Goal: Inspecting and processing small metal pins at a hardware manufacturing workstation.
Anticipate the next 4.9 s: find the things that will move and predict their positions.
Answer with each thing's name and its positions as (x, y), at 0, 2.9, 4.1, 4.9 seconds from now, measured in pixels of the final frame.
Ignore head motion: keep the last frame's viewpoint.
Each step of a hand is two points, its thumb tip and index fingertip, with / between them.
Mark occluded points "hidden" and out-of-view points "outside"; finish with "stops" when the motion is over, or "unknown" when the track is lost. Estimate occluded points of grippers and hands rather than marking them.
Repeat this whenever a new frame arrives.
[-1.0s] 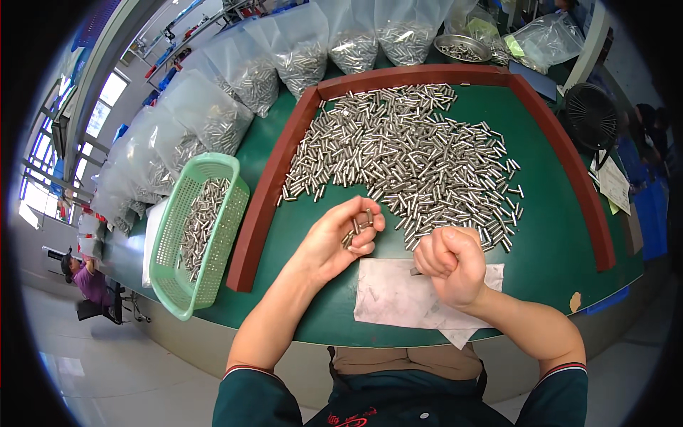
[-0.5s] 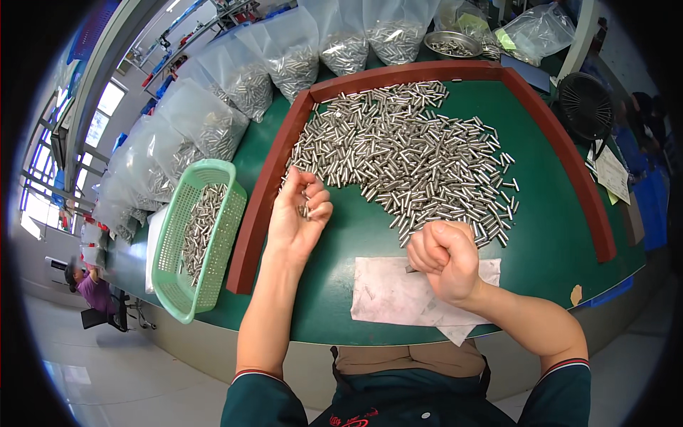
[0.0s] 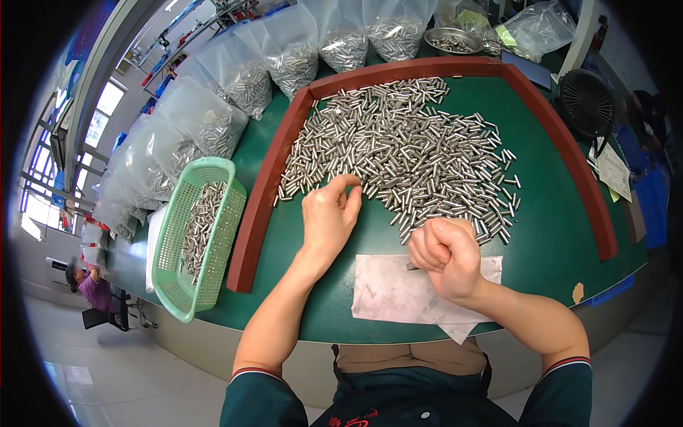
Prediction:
handful of metal pins: hidden (369, 210) (396, 265) (395, 262)
left hand: (357, 193)/(354, 186) (371, 211)/(380, 211) (391, 270)/(380, 267) (391, 265)/(380, 262)

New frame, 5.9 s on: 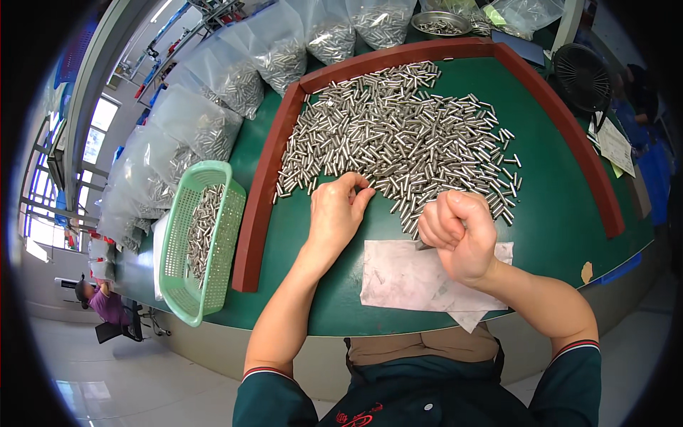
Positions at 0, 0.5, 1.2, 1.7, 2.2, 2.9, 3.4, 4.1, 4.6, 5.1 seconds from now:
handful of metal pins: (352, 207) (372, 209) (409, 255) (407, 255) (406, 256) (407, 252) (379, 211) (205, 197) hidden hidden
left hand: (367, 192)/(360, 188) (375, 212)/(379, 205) (404, 252)/(401, 250) (400, 260)/(392, 256) (399, 261)/(390, 259) (399, 253)/(391, 252) (371, 203)/(378, 208) (218, 179)/(210, 185) (362, 180)/(356, 178) (346, 195)/(351, 189)
right hand: (451, 195)/(463, 235) (456, 189)/(468, 232) (458, 186)/(469, 231) (443, 200)/(458, 242) (440, 206)/(455, 247) (440, 216)/(450, 250) (456, 188)/(467, 233) unknown

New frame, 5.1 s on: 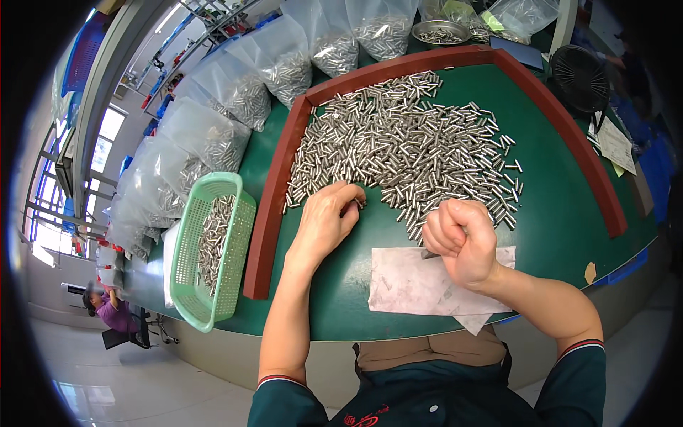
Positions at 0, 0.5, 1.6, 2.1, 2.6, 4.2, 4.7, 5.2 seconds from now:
handful of metal pins: (359, 204) (362, 205) (367, 197) (366, 194) (364, 196) hidden (408, 263) hidden
left hand: (350, 205)/(355, 200) (360, 211)/(356, 199) (366, 204)/(365, 197) (363, 201)/(366, 194) (361, 198)/(367, 194) unknown

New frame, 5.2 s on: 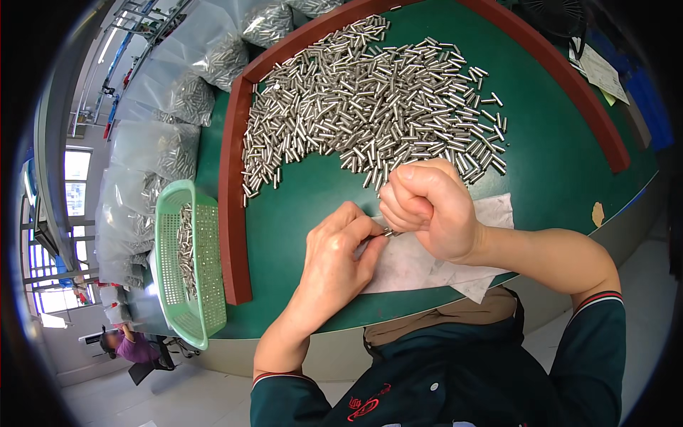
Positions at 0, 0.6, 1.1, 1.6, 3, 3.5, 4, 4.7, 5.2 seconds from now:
handful of metal pins: hidden hidden (386, 234) (388, 234) (335, 183) (320, 182) (306, 180) (316, 174) (323, 168)
right hand: (397, 170)/(430, 212) (385, 202)/(421, 234) (395, 168)/(425, 210) unknown

